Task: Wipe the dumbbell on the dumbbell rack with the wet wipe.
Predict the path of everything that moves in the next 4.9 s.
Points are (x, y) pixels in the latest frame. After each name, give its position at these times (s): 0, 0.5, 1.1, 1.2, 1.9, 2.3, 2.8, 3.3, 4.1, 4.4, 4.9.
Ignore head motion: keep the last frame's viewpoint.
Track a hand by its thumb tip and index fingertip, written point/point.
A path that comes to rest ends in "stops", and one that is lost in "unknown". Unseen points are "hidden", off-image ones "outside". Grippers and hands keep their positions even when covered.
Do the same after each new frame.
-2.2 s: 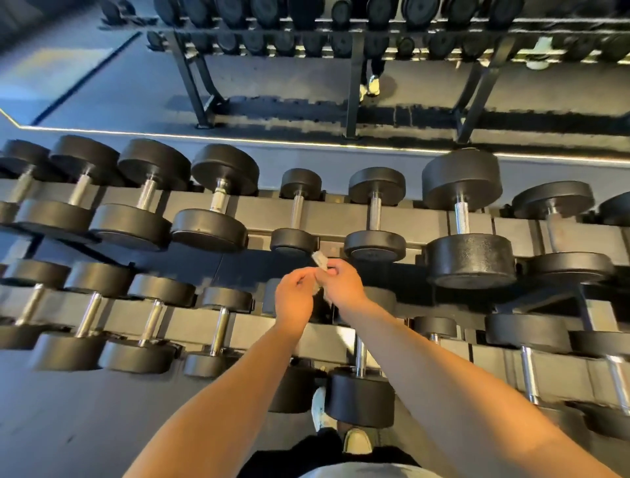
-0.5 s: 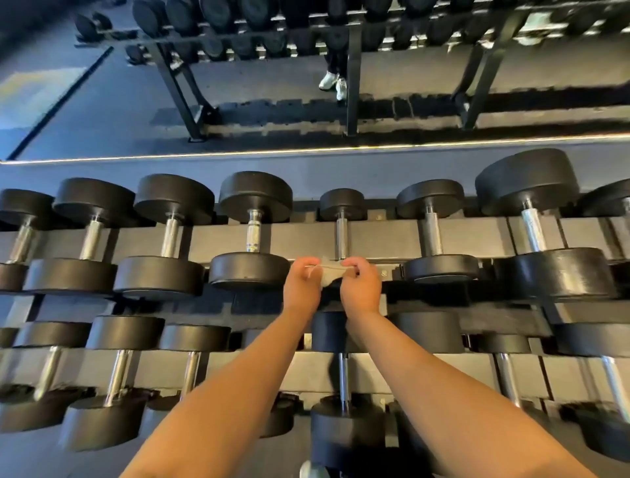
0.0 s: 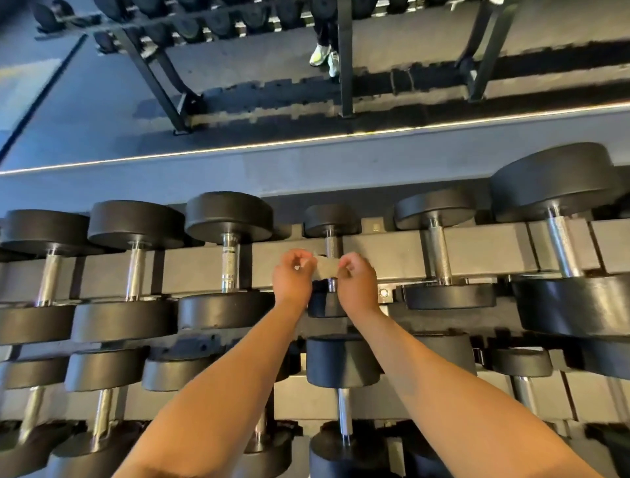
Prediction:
white wet wipe: (327, 267) (329, 237) (324, 256) (326, 271) (324, 245) (324, 276) hidden hidden (340, 235) (331, 234) (352, 238)
left hand: (311, 260)/(312, 256) (329, 237)/(325, 235) (326, 264)/(325, 266) (328, 273)/(324, 276) (330, 241)/(336, 242) (332, 277)/(336, 275) (342, 285)/(339, 288) (342, 281)/(343, 282) (343, 258)/(332, 239) (336, 258)/(326, 238) (334, 258)/(327, 240)
right hand: (343, 268)/(337, 266) (342, 249)/(333, 230) (347, 269)/(341, 257) (348, 268)/(341, 258) (351, 267)/(343, 260) (353, 276)/(345, 261) (352, 284)/(344, 267) (352, 281)/(345, 268) (337, 233)/(340, 233) (323, 231)/(334, 237) (343, 234)/(347, 237)

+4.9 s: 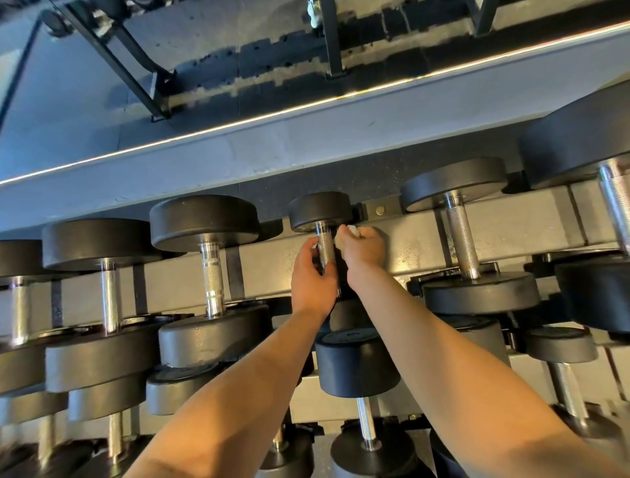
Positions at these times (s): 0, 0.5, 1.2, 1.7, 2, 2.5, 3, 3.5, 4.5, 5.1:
white wet wipe: (352, 231) (332, 230) (314, 238) (317, 232) (317, 230) (331, 256) (331, 255) (331, 258) (334, 282) (336, 275)
left hand: (333, 259)/(323, 237) (336, 258)/(324, 237) (320, 262)/(302, 231) (328, 259)/(316, 228) (326, 258)/(323, 232) (313, 259)/(326, 252) (314, 256)/(322, 244) (311, 259)/(320, 244) (305, 295)/(317, 284) (305, 287)/(311, 281)
right hand: (341, 227)/(347, 230) (336, 235)/(330, 225) (324, 236)/(319, 231) (315, 230)/(330, 230) (316, 226)/(318, 236) (343, 260)/(331, 272) (341, 259)/(327, 265) (343, 252)/(335, 247) (325, 288)/(343, 285) (331, 280)/(339, 285)

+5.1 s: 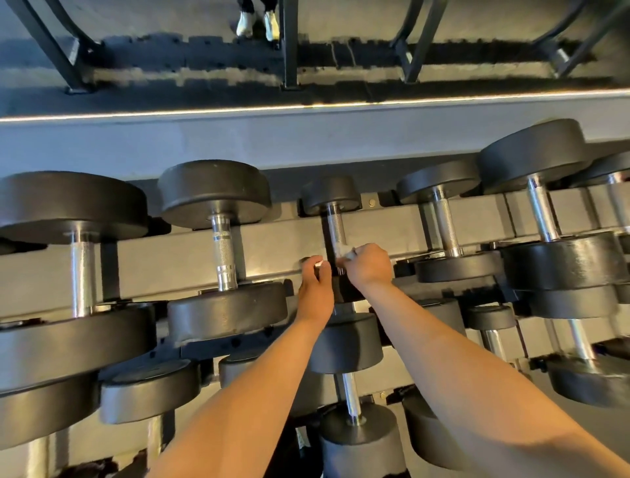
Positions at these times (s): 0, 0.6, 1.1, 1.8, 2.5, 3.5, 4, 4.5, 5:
white wet wipe: (345, 253) (307, 240) (320, 242) (336, 246) (335, 255) (348, 260) (355, 262) (380, 327) (369, 459)
left hand: (323, 262)/(326, 258) (313, 239)/(313, 226) (333, 248)/(347, 254) (324, 255)/(318, 240) (331, 270)/(340, 277) (343, 262)/(339, 246) (347, 262)/(343, 253) (379, 339)/(379, 321) (372, 454)/(365, 440)
right hand: (341, 258)/(348, 263) (334, 257)/(336, 230) (355, 250)/(349, 231) (356, 253)/(350, 239) (358, 252)/(350, 240) (349, 257)/(346, 267) (356, 257)/(354, 271) (383, 333)/(374, 334) (378, 454)/(372, 447)

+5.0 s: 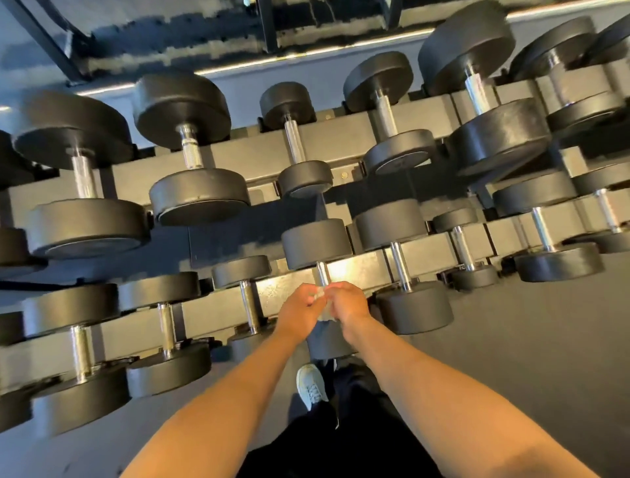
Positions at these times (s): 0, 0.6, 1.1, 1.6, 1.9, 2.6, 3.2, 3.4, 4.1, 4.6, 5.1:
white wet wipe: (322, 301) (312, 290) (324, 272) (317, 279) (326, 290) (328, 301) (326, 289) (323, 268) (322, 295) (331, 275) (331, 283)
left hand: (324, 297)/(321, 292) (314, 289)/(317, 285) (320, 272)/(325, 268) (316, 277)/(322, 273) (323, 289)/(329, 285) (326, 302)/(334, 303) (331, 299)/(319, 277) (326, 300)/(314, 276) (319, 296)/(312, 279) stops
right hand: (328, 296)/(323, 290) (336, 293)/(329, 288) (334, 295)/(330, 292) (340, 295)/(333, 287) (347, 290)/(340, 284) (350, 291)/(342, 285) (333, 294)/(331, 288) (336, 271)/(330, 268) (333, 292)/(339, 288) (335, 274)/(340, 269) (334, 284)/(328, 277)

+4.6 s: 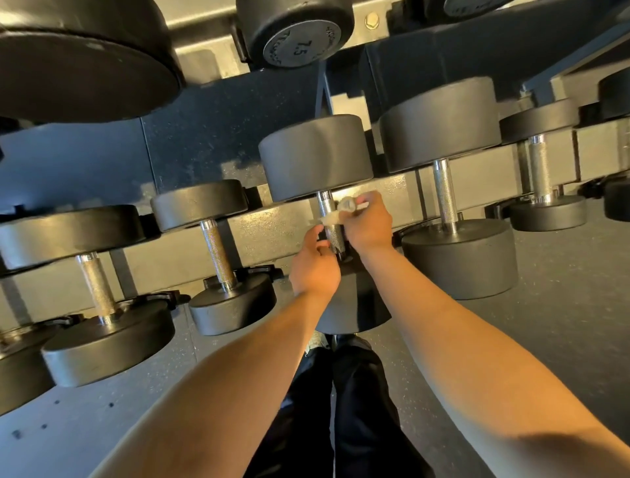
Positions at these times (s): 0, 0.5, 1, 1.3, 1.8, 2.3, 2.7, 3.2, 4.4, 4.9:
white wet wipe: (340, 212) (338, 224) (342, 251) (337, 253) (327, 255) (332, 260) (314, 208) (321, 199) hidden hidden
left hand: (321, 247)/(321, 225) (318, 244)/(316, 220) (318, 246)/(319, 222) (316, 247)/(320, 223) (316, 256)/(323, 244) (333, 261)/(332, 252) (316, 208)/(311, 203) (334, 191)/(329, 204) (322, 221)/(343, 227) (324, 262)/(324, 264)
right hand: (346, 211)/(353, 204) (343, 226)/(334, 213) (342, 258)/(353, 252) (344, 253)/(352, 248) (335, 255)/(339, 254) (340, 244)/(341, 233) (342, 233)/(338, 216) (346, 231)/(338, 231) (352, 234)/(344, 227) (360, 242)/(344, 241)

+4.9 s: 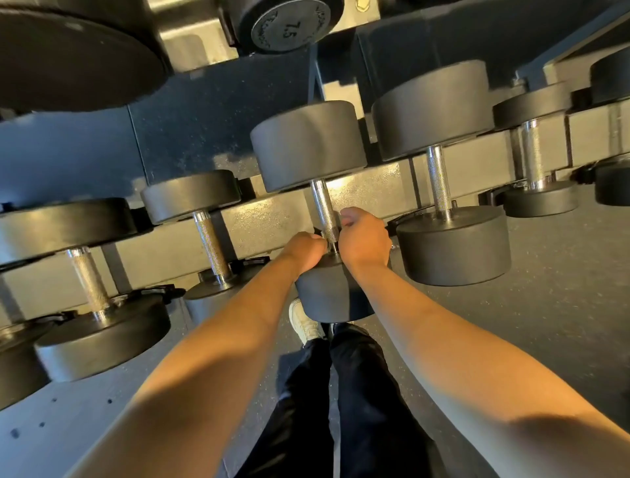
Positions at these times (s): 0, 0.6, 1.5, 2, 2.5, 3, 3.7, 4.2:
white wet wipe: hidden (322, 224) (203, 289) outside outside outside outside outside
left hand: (319, 251)/(319, 253) (325, 241)/(332, 238) (189, 292)/(194, 281) outside outside outside outside outside
right hand: (354, 230)/(339, 230) (350, 217)/(340, 207) (217, 290)/(215, 268) outside outside outside outside outside

